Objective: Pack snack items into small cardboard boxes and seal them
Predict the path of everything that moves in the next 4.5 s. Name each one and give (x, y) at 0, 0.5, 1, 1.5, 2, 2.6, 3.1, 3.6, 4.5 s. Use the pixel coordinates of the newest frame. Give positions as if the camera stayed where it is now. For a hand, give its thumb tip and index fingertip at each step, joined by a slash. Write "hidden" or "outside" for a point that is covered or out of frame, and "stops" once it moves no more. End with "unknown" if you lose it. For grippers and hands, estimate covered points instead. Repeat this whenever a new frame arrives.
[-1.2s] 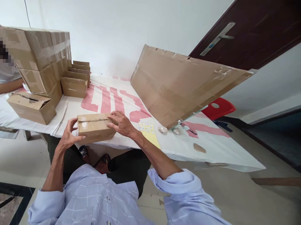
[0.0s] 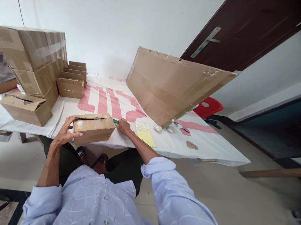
green utility knife: (116, 121) (105, 117) (101, 115) (130, 105) (128, 113) (125, 129) stops
left hand: (83, 134)/(81, 120) (83, 135)/(80, 120) (83, 135)/(80, 120) (83, 134)/(80, 117) (82, 134)/(78, 114) (76, 138)/(78, 114) (83, 136)/(79, 114) stops
right hand: (116, 124)/(117, 124) (105, 118)/(105, 120) (98, 116)/(102, 117) (127, 108)/(128, 109) (110, 116)/(108, 116) (105, 140)/(104, 139) (105, 140)/(101, 138) (102, 126)/(98, 126) (96, 117)/(96, 118)

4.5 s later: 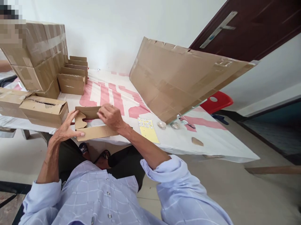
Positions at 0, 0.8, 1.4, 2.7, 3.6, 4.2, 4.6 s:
pink and teal snack pack: (94, 122) (93, 124) (95, 111) (96, 85) (94, 88) (98, 70) (97, 79)
left hand: (85, 134)/(80, 110) (86, 137)/(76, 111) (87, 131)/(79, 107) (89, 84)/(85, 80) (83, 78)/(84, 88) (79, 57)/(85, 71) (83, 65)/(85, 81)
right hand: (98, 113)/(98, 114) (98, 126)/(95, 123) (101, 116)/(95, 105) (113, 84)/(110, 77) (110, 78)/(107, 87) (129, 61)/(111, 66) (120, 69)/(105, 77)

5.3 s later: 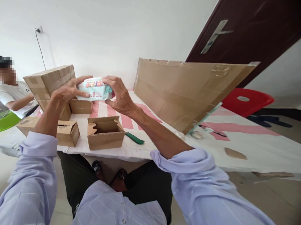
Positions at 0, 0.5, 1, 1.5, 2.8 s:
small cardboard box: (105, 134) (105, 134) (108, 133) (110, 130) (83, 117)
pink and teal snack pack: (95, 89) (90, 96) (85, 111) (90, 110) hidden
left hand: (89, 88)/(88, 79) (85, 105)/(87, 90) (83, 115)/(84, 107) (89, 101)/(88, 95) (97, 128)/(91, 129)
right hand: (98, 100)/(98, 83) (106, 113)/(107, 101) (115, 123)/(118, 125) (118, 120)/(121, 124) (107, 120)/(105, 117)

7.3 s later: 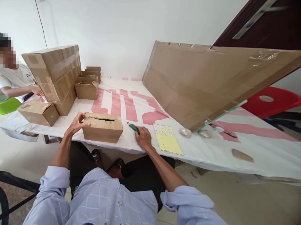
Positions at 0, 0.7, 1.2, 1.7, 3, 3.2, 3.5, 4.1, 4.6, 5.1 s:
small cardboard box: (103, 128) (108, 130) (110, 131) (115, 130) (116, 128) stops
left hand: (91, 124)/(87, 118) (99, 136)/(96, 120) (100, 141)/(94, 122) (110, 145)/(100, 118) (122, 138)/(111, 112) stops
right hand: (136, 132)/(134, 127) (137, 133)/(135, 128) (132, 124)/(130, 119) (133, 124)/(130, 121) (114, 121)/(111, 122) (114, 122)/(112, 123) (114, 122)/(112, 124) (113, 119)/(110, 120) stops

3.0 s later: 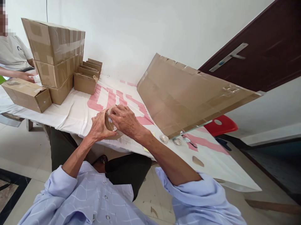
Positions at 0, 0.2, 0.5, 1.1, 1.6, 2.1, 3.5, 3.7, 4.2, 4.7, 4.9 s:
small cardboard box: (112, 124) (112, 124) (112, 124) (112, 124) (113, 124) (113, 124) (101, 118) stops
left hand: (117, 134)/(111, 108) (116, 134)/(111, 109) (116, 134)/(111, 109) (117, 134)/(112, 109) (118, 134)/(112, 109) (117, 133)/(112, 108) (92, 130)/(87, 107) stops
right hand: (112, 117)/(108, 118) (112, 118)/(109, 119) (112, 118)/(109, 119) (111, 115)/(107, 116) (110, 115)/(108, 116) (110, 115)/(108, 116) (159, 134)/(159, 135) (151, 133)/(151, 134) (148, 133)/(147, 134) stops

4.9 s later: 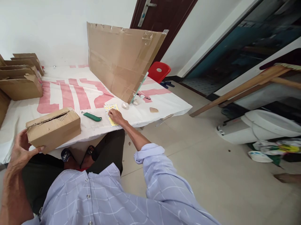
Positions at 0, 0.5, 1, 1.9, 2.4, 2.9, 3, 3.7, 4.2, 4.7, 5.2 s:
green utility knife: (92, 116) (92, 116) (92, 116) (92, 116) (92, 116) (92, 116) (92, 116) (91, 119) (92, 114) (87, 113) (95, 105)
small cardboard box: (54, 130) (54, 130) (54, 130) (39, 138) (55, 139) (57, 141) (57, 141) (49, 139) (47, 138) (47, 139) (45, 141)
left hand: (47, 148)/(30, 128) (48, 148)/(30, 128) (48, 147)/(30, 129) (13, 156)/(9, 139) (35, 155)/(27, 137) (41, 154)/(37, 135) (40, 153)/(38, 136) (37, 158)/(26, 141) (37, 157)/(26, 142) (36, 157)/(27, 141) (34, 158)/(24, 140)
right hand: (110, 114)/(109, 116) (110, 114)/(108, 116) (109, 115)/(108, 117) (72, 135)/(65, 131) (79, 133)/(75, 133) (79, 128)/(77, 126) (77, 130)/(76, 128) (90, 124)/(92, 122) (84, 118)/(86, 119) (77, 119)/(82, 118) (86, 111)/(91, 109)

